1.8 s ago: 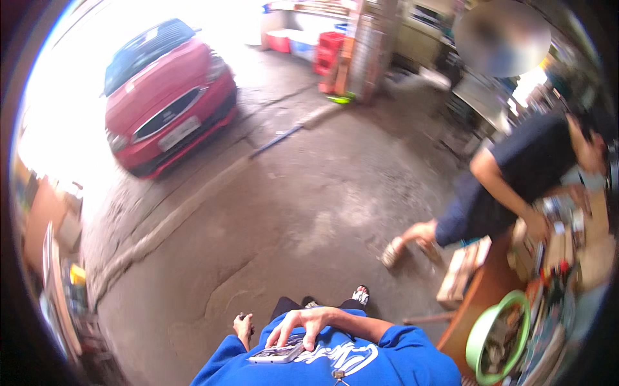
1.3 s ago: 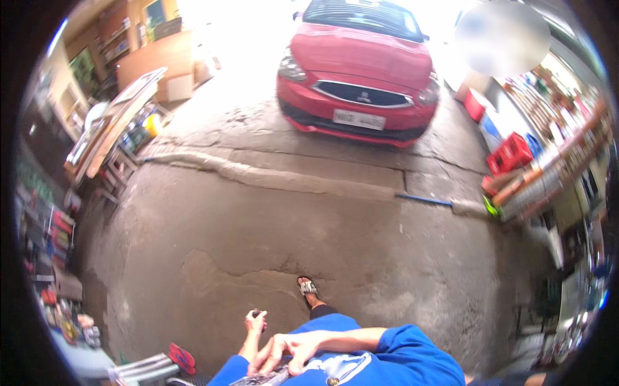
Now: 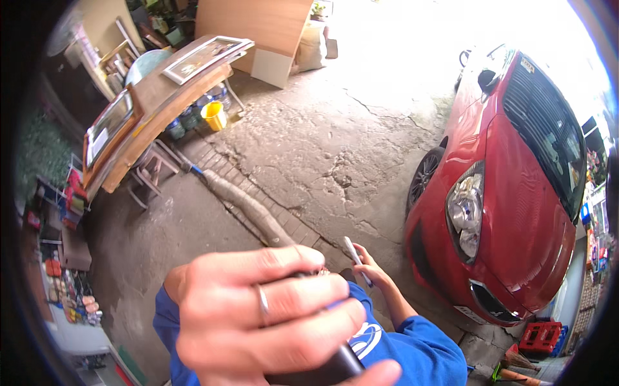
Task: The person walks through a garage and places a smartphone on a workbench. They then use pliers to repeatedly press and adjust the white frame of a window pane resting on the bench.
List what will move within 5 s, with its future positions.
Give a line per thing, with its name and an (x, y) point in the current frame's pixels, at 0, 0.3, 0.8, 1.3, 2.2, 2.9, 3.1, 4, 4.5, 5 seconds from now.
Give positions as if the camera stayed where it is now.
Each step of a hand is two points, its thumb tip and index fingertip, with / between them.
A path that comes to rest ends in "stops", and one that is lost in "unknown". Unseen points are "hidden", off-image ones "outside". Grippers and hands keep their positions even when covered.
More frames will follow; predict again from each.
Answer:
smartphone: (356, 260) (349, 197) (366, 172) (316, 55) (261, 39) (230, 33) (219, 30) (181, 23) (172, 17) (174, 7)
black vape device: (324, 347) (299, 59) (290, 5) outside (228, 25) (191, 31) (186, 31) (170, 32) (166, 32) (160, 30)
left hand: (355, 370)/(382, 369) (324, 64)/(331, 52) outside outside (226, 24)/(229, 25) (190, 30)/(192, 31) (185, 36)/(186, 37) (171, 30)/(171, 32) (165, 31)/(166, 32) (161, 29)/(160, 30)
right hand: (354, 272)/(352, 246) (347, 205)/(347, 188) (359, 173)/(364, 175) (314, 56)/(316, 55) (261, 37)/(262, 40) (228, 32)/(232, 34) (222, 35)/(226, 37) (181, 22)/(180, 25) (172, 17)/(172, 18) (174, 7)/(175, 6)

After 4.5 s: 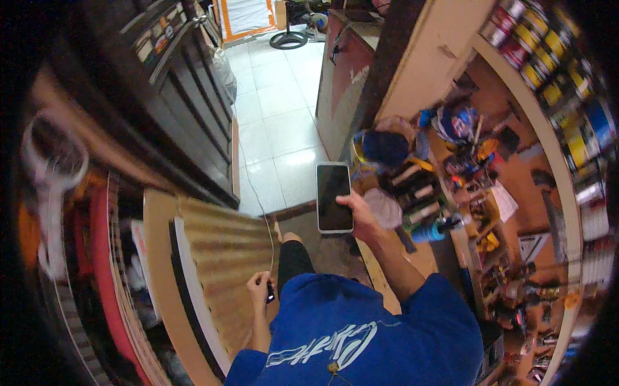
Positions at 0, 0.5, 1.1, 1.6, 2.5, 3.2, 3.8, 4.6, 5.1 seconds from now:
smartphone: (335, 198) (366, 36) (383, 41) (384, 42) hidden hidden hidden hidden hidden
black vape device: (269, 292) (238, 134) (275, 75) (291, 59) (328, 198) outside hidden hidden hidden
left hand: (267, 271)/(268, 273) (246, 121)/(245, 125) (288, 72)/(285, 75) (301, 63)/(298, 64) (320, 200)/(324, 203) outside outside outside outside
right hand: (338, 199)/(333, 192) (364, 37)/(371, 34) (369, 40)/(400, 47) (369, 45)/(392, 45) outside outside unknown

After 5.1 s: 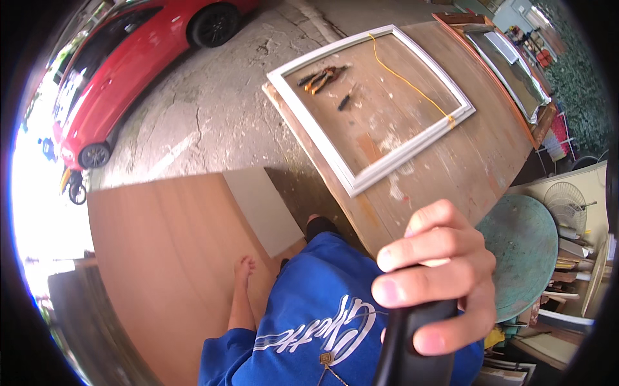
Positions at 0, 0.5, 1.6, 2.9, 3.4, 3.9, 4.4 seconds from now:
black vape device: (421, 333) (286, 59) (411, 64) (406, 51) stops
black-handled screwdriver: (346, 99) (346, 99) (346, 99) (366, 67) (378, 35) stops
left hand: (249, 255)/(250, 257) (220, 146)/(221, 151) (338, 32)/(342, 34) (411, 48)/(422, 50) (405, 43)/(417, 47) (403, 41)/(412, 44) (404, 42)/(413, 44)
right hand: (381, 334)/(413, 339) (277, 66)/(289, 55) (405, 67)/(419, 69) (364, 66)/(371, 72) (375, 32)/(382, 37) stops

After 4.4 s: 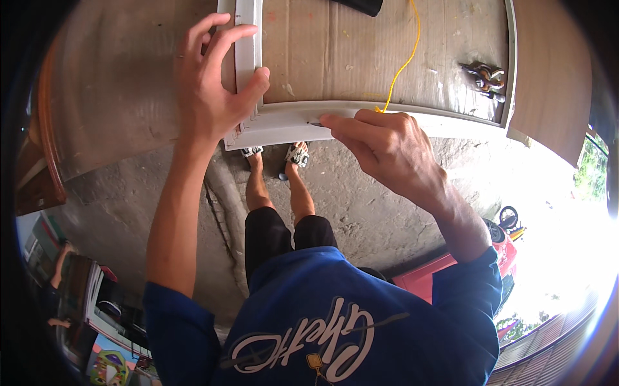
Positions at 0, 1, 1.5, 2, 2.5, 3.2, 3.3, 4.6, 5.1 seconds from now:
black-handled screwdriver: (343, 130) (352, 148) (353, 148) (355, 146) (340, 150) (317, 136) (316, 136) (446, 82) (446, 41)
left hand: (259, 66)/(253, 29) (264, 71)/(256, 33) (267, 70)/(260, 29) (268, 69)/(262, 29) (256, 67)/(251, 28) (245, 55)/(237, 25) (246, 55)/(238, 25) (265, 70)/(246, 34) (244, 78)/(223, 40)
right hand: (348, 137)/(332, 120) (341, 157)/(327, 123) (351, 157)/(324, 119) (347, 151)/(325, 119) (339, 155)/(318, 118) (307, 150)/(304, 113) (308, 151)/(304, 113) (438, 93)/(448, 61) (488, 90)/(489, 76)

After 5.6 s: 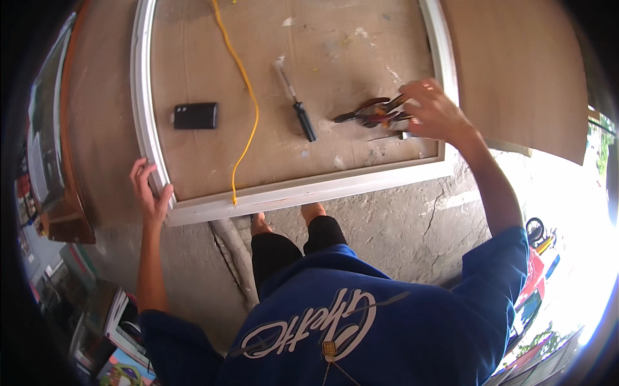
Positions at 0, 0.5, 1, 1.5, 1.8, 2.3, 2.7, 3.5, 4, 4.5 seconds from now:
orange and black cutting pliers: (380, 113) (321, 198) (214, 243) (218, 239) (218, 240) (217, 241) (215, 242) (215, 243) (221, 234) (216, 233)
left hand: (168, 185)/(151, 166) (173, 183)/(158, 164) (175, 181)/(165, 164) (174, 181)/(164, 163) (176, 179)/(165, 163) (176, 179)/(165, 164) (176, 184)/(166, 166) (176, 186)/(170, 172) stops
right hand: (414, 117)/(408, 109) (343, 211)/(333, 213) (232, 241)/(227, 271) (237, 240)/(220, 265) (237, 242)/(221, 266) (238, 244)/(233, 275) (239, 244)/(227, 274) (233, 241)/(219, 262) (229, 238)/(224, 246) (226, 232)/(219, 250)

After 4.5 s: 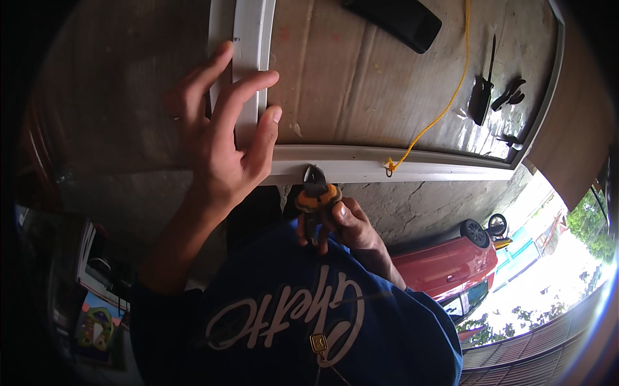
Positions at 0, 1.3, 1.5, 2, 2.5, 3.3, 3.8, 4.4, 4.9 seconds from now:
orange and black cutting pliers: (318, 199) (381, 240) (416, 222) (427, 205) (435, 198) (433, 203) (435, 207) (438, 205) (445, 205)
left hand: (269, 109)/(267, 78) (376, 204)/(358, 212) (368, 181)/(362, 185) (353, 167)/(354, 160) (443, 193)/(443, 167) (440, 212)/(438, 162) (446, 210)/(440, 165) (446, 212)/(440, 165) (451, 211)/(442, 166)
right hand: (345, 202)/(298, 215) (394, 258)/(386, 254) (428, 234)/(406, 238) (449, 212)/(411, 227) (451, 199)/(425, 232) (454, 203)/(415, 215) (453, 207)/(445, 246) (457, 206)/(424, 223) (463, 201)/(446, 236)

